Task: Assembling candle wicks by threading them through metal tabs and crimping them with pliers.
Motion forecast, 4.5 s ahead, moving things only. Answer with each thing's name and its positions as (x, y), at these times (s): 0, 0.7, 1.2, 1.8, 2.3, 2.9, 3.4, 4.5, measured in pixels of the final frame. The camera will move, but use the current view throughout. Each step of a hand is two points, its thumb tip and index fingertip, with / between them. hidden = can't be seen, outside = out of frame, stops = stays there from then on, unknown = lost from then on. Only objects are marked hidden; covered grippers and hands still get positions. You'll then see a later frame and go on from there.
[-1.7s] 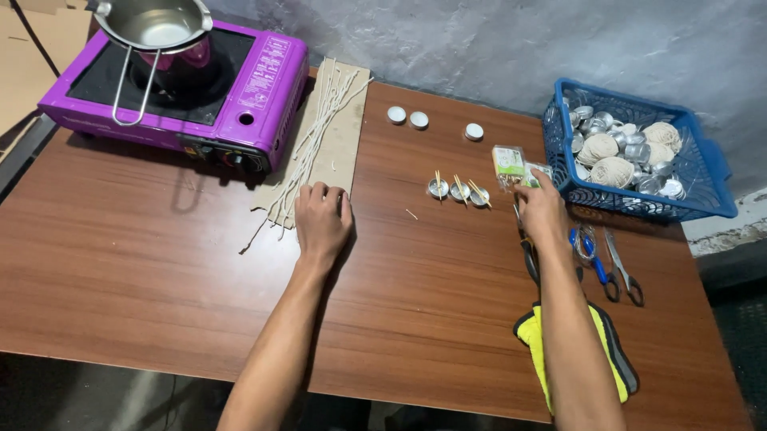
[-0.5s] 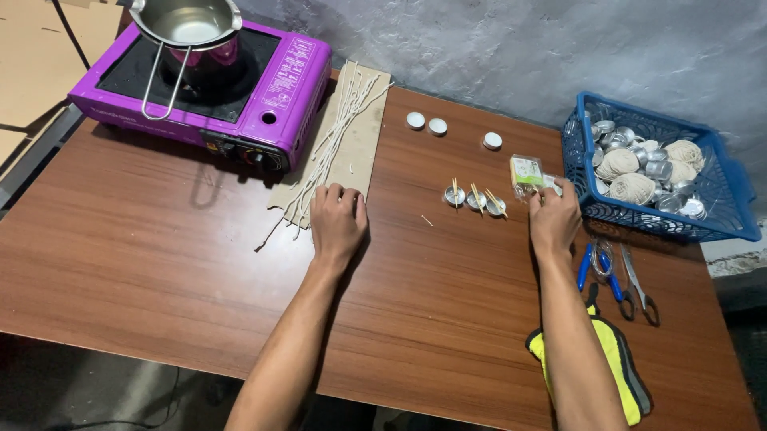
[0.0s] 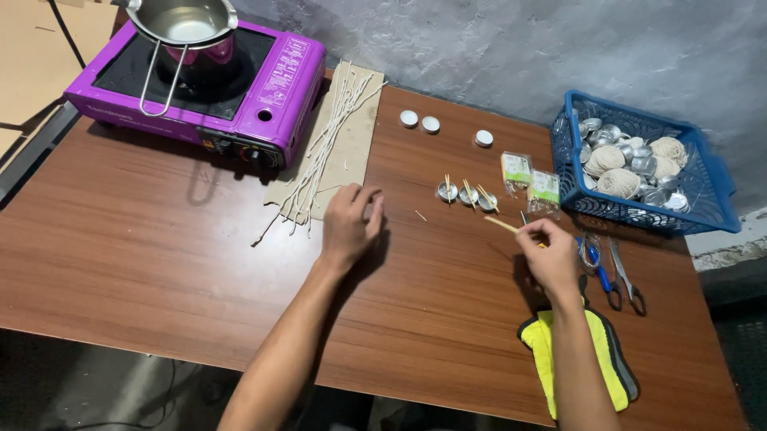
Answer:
pair of wooden toothpicks: (503, 224) (453, 261) (451, 251) (401, 197) (428, 216) (449, 233) (450, 237) (450, 242)
short piece of wick: (421, 215) (421, 215) (421, 215) (421, 215) (458, 231) (477, 228) (465, 234) (452, 242)
left hand: (380, 201)/(379, 195) (439, 260)/(442, 260) (431, 252)/(436, 253) (386, 205)/(390, 203) (410, 223)/(414, 221) (431, 238)/(436, 236) stops
right hand: (518, 237)/(517, 234) (469, 268)/(467, 263) (468, 256)/(465, 253) (445, 239)/(437, 227) (464, 239)/(463, 235) (484, 235)/(481, 234) (470, 240)/(468, 239) (452, 247)/(451, 242)

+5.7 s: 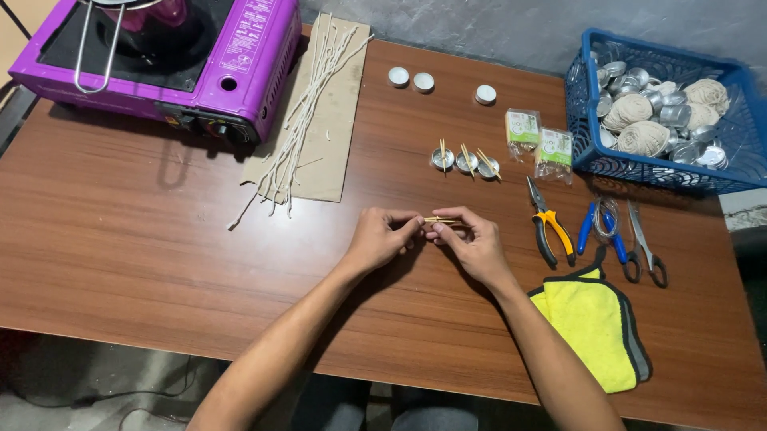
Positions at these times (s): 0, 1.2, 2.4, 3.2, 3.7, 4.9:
pair of wooden toothpicks: (439, 220) (433, 223) (434, 230) (431, 237) (433, 238) (439, 233)
left hand: (420, 222)/(426, 215) (418, 225)/(425, 218) (428, 230)/(435, 235) (427, 242)/(436, 243) (428, 236)/(427, 252) (425, 239)/(429, 236)
right hand: (435, 226)/(431, 210) (440, 227)/(435, 221) (440, 233)/(433, 225) (435, 244)/(430, 241) (439, 240)/(432, 237) (444, 237)/(439, 233)

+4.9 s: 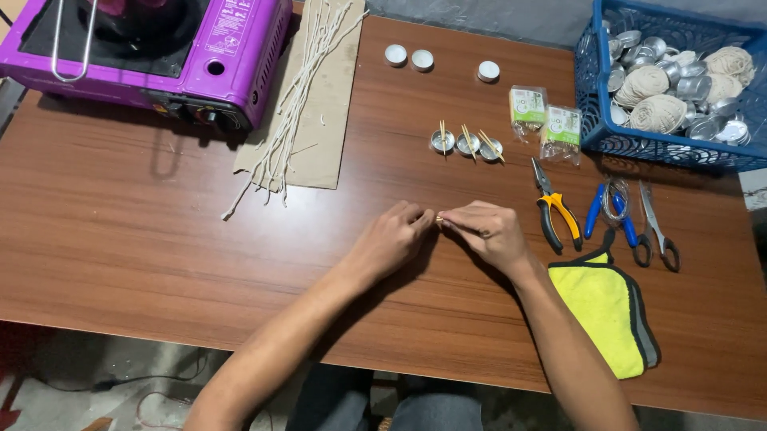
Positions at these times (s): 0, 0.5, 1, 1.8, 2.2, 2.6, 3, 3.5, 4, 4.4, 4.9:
pair of wooden toothpicks: (439, 219) (438, 220) (437, 212) (435, 213) (435, 213) (440, 215) (446, 212) (449, 216) (452, 218) (460, 223) (459, 222)
coil of thin wire: (615, 200) (615, 200) (615, 200) (614, 192) (614, 189) (588, 206) (541, 215) (481, 227) (485, 230) hidden hidden
right hand: (444, 223)/(439, 219) (443, 223)/(437, 220) (455, 219)/(451, 201) (632, 171)/(618, 176) (598, 174)/(607, 169) (583, 194)/(581, 179) (489, 206)/(482, 197) (462, 224)/(454, 206) (458, 224)/(453, 210) (461, 229)/(457, 217) (461, 227)/(457, 222)

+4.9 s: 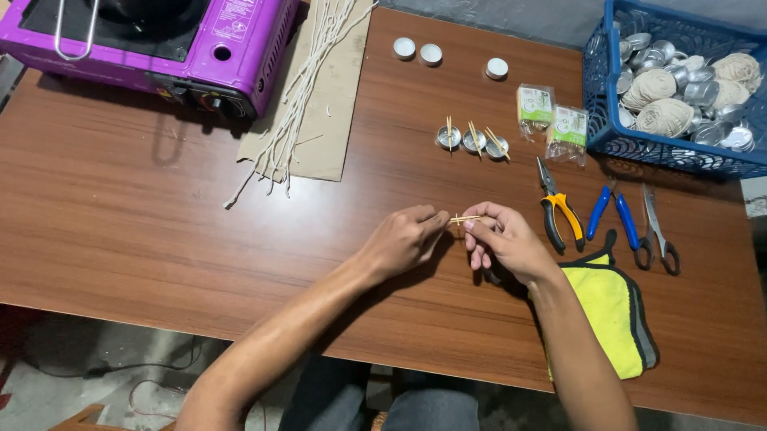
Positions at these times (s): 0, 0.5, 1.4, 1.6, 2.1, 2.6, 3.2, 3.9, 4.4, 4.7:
pair of wooden toothpicks: (464, 219) (457, 217) (448, 225) (449, 224) (451, 222) (454, 222) (455, 218) (457, 219) (457, 229) (462, 241)
left hand: (438, 229)/(440, 230) (443, 220)/(452, 218) (433, 227)/(442, 234) (432, 229)/(443, 236) (439, 230)/(435, 232) (428, 231)/(431, 225) (438, 228)/(438, 226) (441, 225)/(442, 231) (436, 231)/(450, 231) (438, 240)/(440, 248)

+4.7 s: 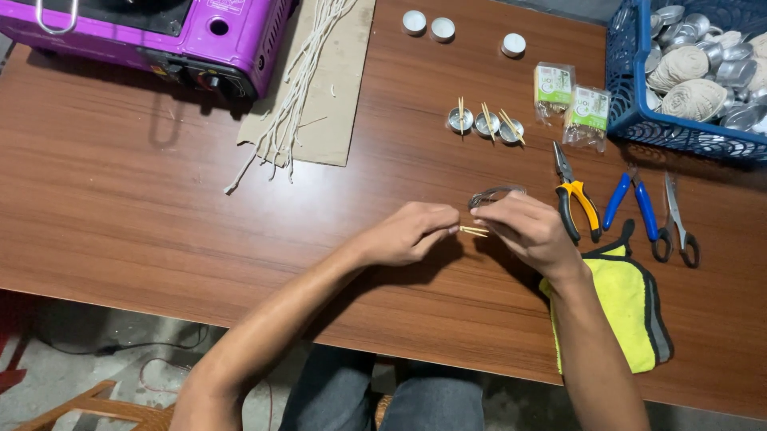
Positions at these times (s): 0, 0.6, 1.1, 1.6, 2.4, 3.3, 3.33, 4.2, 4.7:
pair of wooden toothpicks: (472, 230) (465, 200) (460, 191) (475, 225) (480, 224) (470, 200) (470, 200) (465, 196) (466, 194)
coil of thin wire: (494, 198) (471, 226) (465, 236) (480, 210) (488, 192) (493, 181) (491, 185) (495, 200) (494, 193)
blue-handled wire cutters: (630, 198) (630, 198) (630, 198) (630, 198) (630, 198) (630, 198) (630, 198) (597, 186) (515, 217)
left hand: (447, 229)/(450, 237) (446, 213)/(444, 217) (446, 198)/(437, 210) (455, 222)/(460, 230) (454, 224)/(468, 225) (452, 204)/(442, 218) stops
right hand: (479, 218)/(469, 217) (474, 222)/(466, 216) (475, 221)/(463, 219) (488, 201)/(483, 205) (479, 212)/(469, 208) (480, 220)/(475, 198) (491, 214)/(485, 196) (597, 197)/(593, 195) (501, 217)/(528, 228)

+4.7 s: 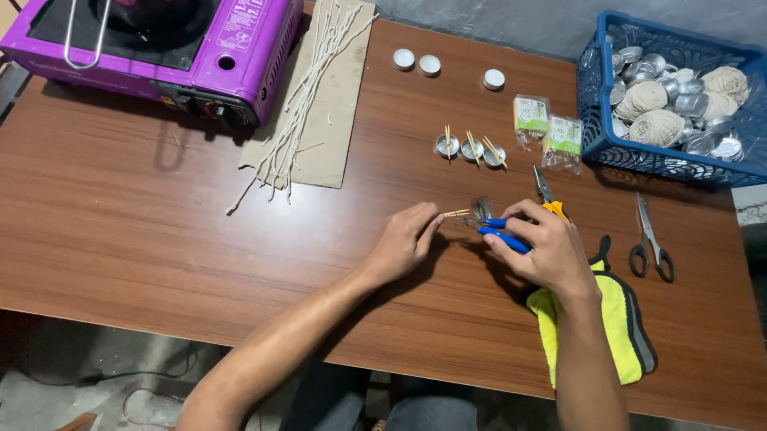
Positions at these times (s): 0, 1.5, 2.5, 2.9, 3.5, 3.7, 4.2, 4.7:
pair of wooden toothpicks: (455, 213) (450, 207) (456, 214) (458, 218) (461, 230) stops
coil of thin wire: (482, 212) (499, 238) (498, 241) (640, 198) stops
blue-handled wire cutters: (501, 232) (620, 204) (607, 215) stops
left hand: (441, 219)/(435, 230) (436, 213)/(425, 227) (443, 222)/(437, 230) (443, 224)/(438, 232) (449, 234)/(441, 241) stops
right hand: (489, 234)/(514, 244) (618, 204)/(621, 210) (513, 225)/(510, 221) (662, 208)/(664, 206) (474, 235)/(468, 220) (469, 236)/(461, 227) stops

